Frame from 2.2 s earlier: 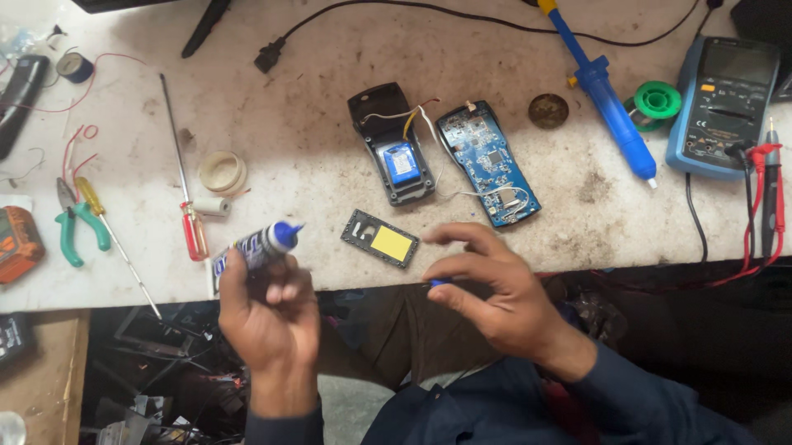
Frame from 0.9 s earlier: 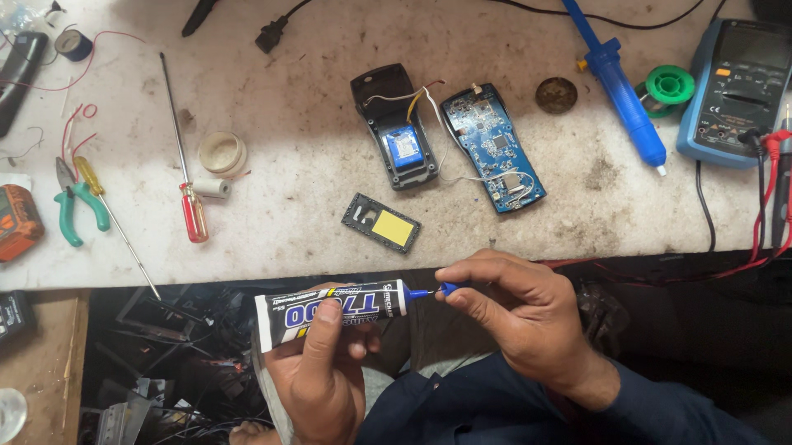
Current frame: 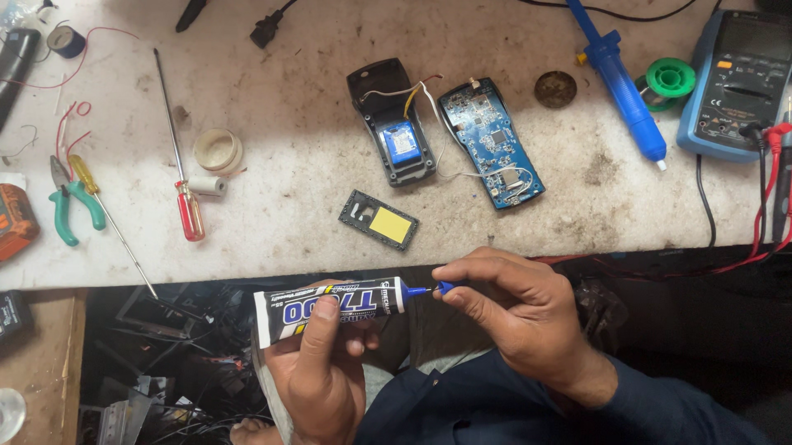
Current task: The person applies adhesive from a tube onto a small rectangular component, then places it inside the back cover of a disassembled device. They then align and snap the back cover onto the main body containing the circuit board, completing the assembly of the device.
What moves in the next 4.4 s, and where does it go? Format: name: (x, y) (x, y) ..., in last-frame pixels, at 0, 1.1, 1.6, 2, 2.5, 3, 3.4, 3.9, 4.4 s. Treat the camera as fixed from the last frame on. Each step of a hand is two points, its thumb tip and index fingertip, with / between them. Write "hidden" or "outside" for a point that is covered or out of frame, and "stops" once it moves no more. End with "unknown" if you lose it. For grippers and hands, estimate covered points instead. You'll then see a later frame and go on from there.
T7000 adhesive tube: (332, 308) (314, 314) (339, 323) stops
small blue tube cap: (445, 288) (477, 245) (504, 264) (483, 318) (472, 333) (471, 330) stops
left hand: (324, 304)/(335, 286) (323, 313)/(327, 283) (359, 329)/(353, 283) (342, 345)/(365, 292) (334, 330)/(368, 296) stops
right hand: (449, 300)/(440, 276) (475, 255)/(477, 241) (503, 273)/(499, 251) (486, 333)/(480, 308) (475, 348)/(468, 323) stops

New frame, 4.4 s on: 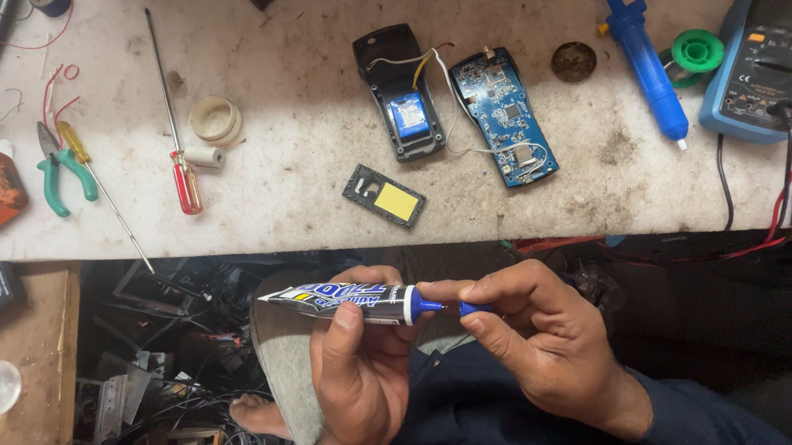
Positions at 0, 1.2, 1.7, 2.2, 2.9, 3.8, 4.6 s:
left hand: (341, 306)/(373, 273) (342, 305)/(374, 274) (342, 302)/(374, 275) (342, 303)/(372, 274) (342, 302)/(373, 273) (345, 300)/(374, 269) (357, 311)/(368, 273)
right hand: (478, 325)/(472, 303) (475, 323)/(469, 298) (476, 322)/(470, 297) (476, 322)/(470, 297) (475, 322)/(469, 298) (473, 311)/(470, 290) (471, 313)/(464, 289)

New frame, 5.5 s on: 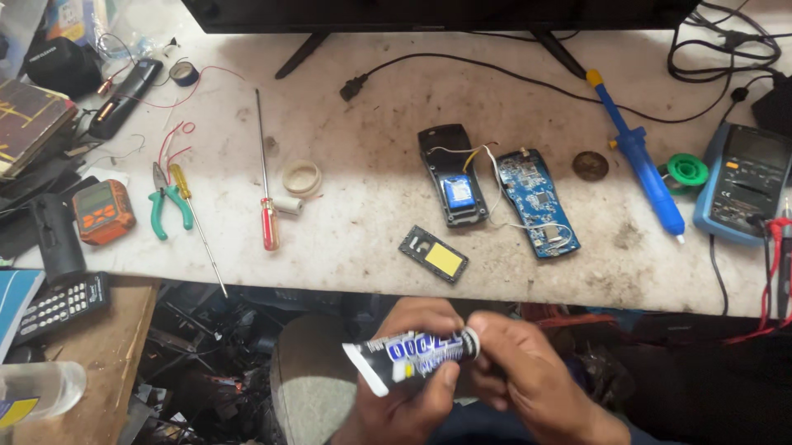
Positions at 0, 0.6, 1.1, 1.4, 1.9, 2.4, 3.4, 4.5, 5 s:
T7000 adhesive tube: (413, 355) (218, 166) (209, 180) stops
small black rectangular plate with yellow pad: (433, 255) (433, 255) (433, 255) (431, 252) (430, 266) (380, 254) (404, 267) (404, 214) (415, 215)
black device back cover with blue battery: (452, 176) (452, 176) (452, 176) (452, 176) (452, 176) (452, 176) (433, 221) stops
left hand: (452, 366)/(447, 321) (237, 180)/(196, 170) (384, 267)/(367, 227) (390, 284)/(371, 255) (430, 300)/(431, 267) (385, 276)/(384, 243) (408, 291)/(415, 253) (400, 235)/(402, 223) (418, 234)/(399, 217)
right hand: (483, 325)/(478, 358) (478, 320)/(494, 293) (439, 287)/(465, 244) (439, 281)/(456, 248) (442, 309)/(446, 274) (440, 214)/(475, 191) (477, 205)/(479, 193) (429, 214)/(425, 205) (430, 217)/(452, 194)

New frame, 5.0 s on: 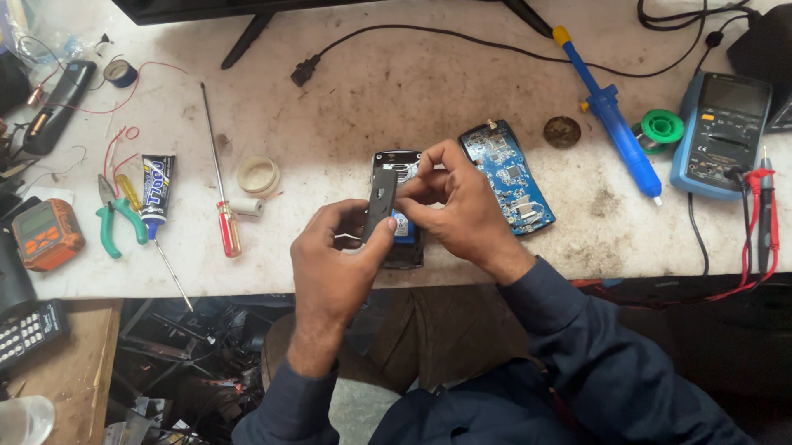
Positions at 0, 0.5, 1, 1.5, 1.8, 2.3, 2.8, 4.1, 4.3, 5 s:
small black rectangular plate with yellow pad: (380, 205) (388, 212) (398, 213) (396, 213) (396, 217) (400, 217) (397, 216) (396, 220) stops
left hand: (388, 224)/(368, 207) (397, 228)/(371, 215) (418, 229)/(382, 224) (413, 226)/(382, 217) (414, 226)/(383, 219) (415, 228)/(384, 215) (413, 223)/(386, 209) (418, 239)/(386, 216) (404, 248)/(384, 223) (389, 190)/(384, 182)
right hand: (401, 203)/(421, 177) (410, 203)/(424, 172) (444, 187)/(431, 178) (408, 212)/(406, 195) (396, 204)/(396, 197) (396, 195)/(398, 191) (397, 199)/(398, 200) (409, 208)/(409, 192) (406, 214)/(409, 192) (397, 268)/(401, 185)

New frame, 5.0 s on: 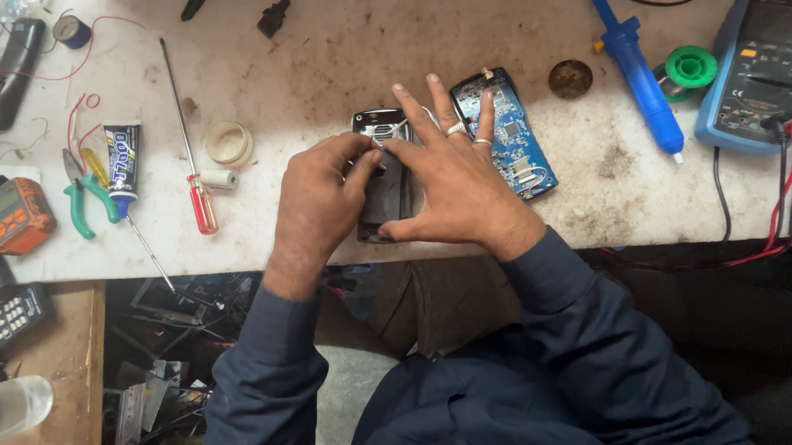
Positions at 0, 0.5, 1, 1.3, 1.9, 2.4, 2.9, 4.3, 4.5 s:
left hand: (375, 154)/(370, 145) (375, 164)/(369, 152) (374, 181)/(366, 170) (378, 178)/(369, 168) (363, 182)/(355, 159) (385, 214)/(381, 204) (389, 218)/(380, 202) (396, 228)/(366, 188) (397, 228)/(368, 192)
right hand: (388, 238)/(390, 148) (394, 239)/(389, 157) (395, 238)/(387, 155) (400, 239)/(387, 158) (394, 240)/(383, 159) (395, 203)/(388, 154) (398, 204)/(399, 176) (397, 208)/(398, 157) (397, 205)/(391, 148)

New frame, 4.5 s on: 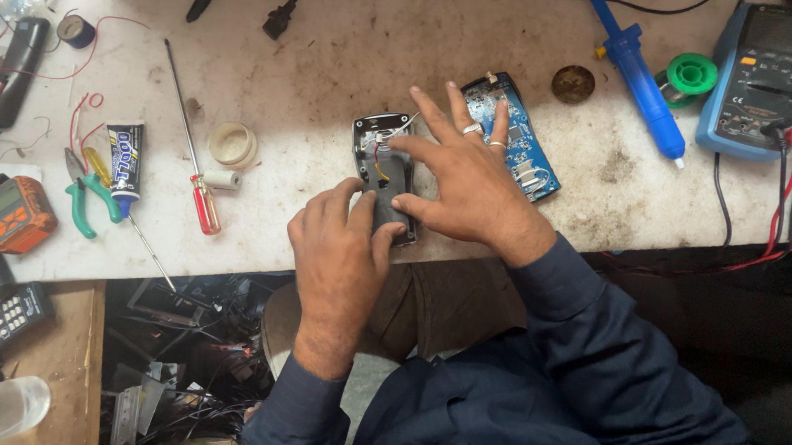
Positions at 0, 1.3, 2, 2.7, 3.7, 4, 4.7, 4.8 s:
left hand: (399, 231)/(371, 194) (377, 226)/(373, 194) (375, 227)/(374, 173) (379, 225)/(375, 172) (383, 230)/(371, 179) (386, 231)/(373, 191) (387, 230)/(374, 202) (389, 229)/(374, 203)
right hand: (399, 208)/(394, 151) (402, 227)/(394, 173) (403, 227)/(393, 161) (398, 230)/(402, 184) (406, 225)/(401, 166) (402, 223)/(401, 185) (404, 224)/(410, 199) (405, 224)/(409, 198)

